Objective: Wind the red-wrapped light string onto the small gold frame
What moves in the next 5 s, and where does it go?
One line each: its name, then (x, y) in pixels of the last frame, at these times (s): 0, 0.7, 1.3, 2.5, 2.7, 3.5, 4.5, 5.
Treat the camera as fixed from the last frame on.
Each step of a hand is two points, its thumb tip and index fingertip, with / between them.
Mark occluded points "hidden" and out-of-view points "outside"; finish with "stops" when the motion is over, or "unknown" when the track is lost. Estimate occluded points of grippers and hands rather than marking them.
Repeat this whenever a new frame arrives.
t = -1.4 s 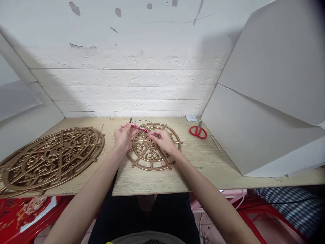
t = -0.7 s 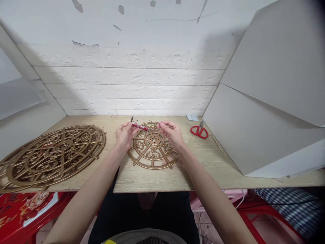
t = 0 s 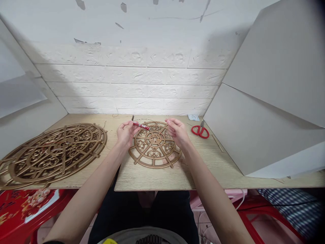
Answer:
red-wrapped light string: (141, 126) (145, 128) (145, 129) (145, 130) (144, 128) (146, 131) (144, 131) (143, 130)
left hand: (133, 122)/(130, 123) (137, 123)/(134, 124) (138, 125)/(136, 127) (139, 127)/(139, 127) (137, 125)/(136, 126) (140, 123)/(137, 124) (139, 122)/(135, 123) (138, 121)/(134, 123)
right hand: (167, 121)/(166, 122) (153, 132)/(153, 134) (152, 132)/(150, 131) (152, 133)/(151, 130) (155, 130)/(156, 131) (166, 125)/(167, 124) (163, 135)/(159, 134) (155, 136)/(154, 139)

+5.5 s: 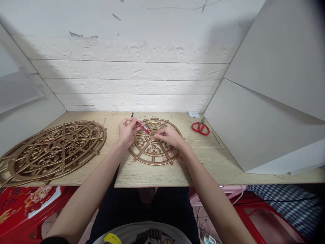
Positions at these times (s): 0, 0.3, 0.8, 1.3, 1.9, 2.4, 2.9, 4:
right hand: (153, 136)/(157, 140) (152, 139)/(154, 140) (158, 131)/(156, 132) (156, 130)/(157, 125) (155, 131)/(157, 127) (155, 132)/(155, 128) (154, 133)/(154, 130) (151, 134)/(152, 131)

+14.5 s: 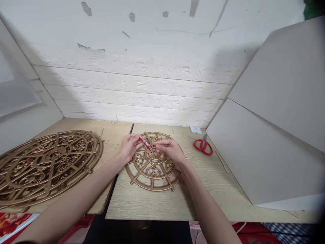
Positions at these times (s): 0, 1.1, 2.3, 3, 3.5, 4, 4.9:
right hand: (155, 146)/(153, 143) (152, 148)/(152, 148) (154, 143)/(156, 146) (153, 147)/(148, 141) (164, 134)/(161, 136) (167, 134)/(165, 133) (151, 149)/(151, 150)

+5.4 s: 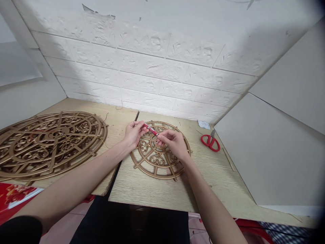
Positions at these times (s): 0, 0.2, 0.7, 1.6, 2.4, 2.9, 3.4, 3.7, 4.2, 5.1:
red-wrapped light string: (151, 130) (152, 130) (152, 130) (144, 125) (154, 145) (152, 136) (147, 129) stops
left hand: (145, 121)/(141, 123) (146, 122)/(143, 124) (146, 122)/(144, 123) (153, 124)/(152, 120) (158, 146)/(156, 146) (155, 135)/(156, 134) (156, 129)/(157, 129) (158, 128)/(157, 130) (157, 130)/(157, 130) (158, 130)/(159, 127)
right hand: (158, 136)/(158, 137) (158, 137)/(155, 132) (158, 138)/(157, 135) (189, 123)/(187, 124) (166, 140)/(163, 133) (174, 131)/(171, 133) (191, 126)/(190, 120) (181, 128)/(178, 122) (182, 125)/(180, 121) (177, 130)/(174, 123)

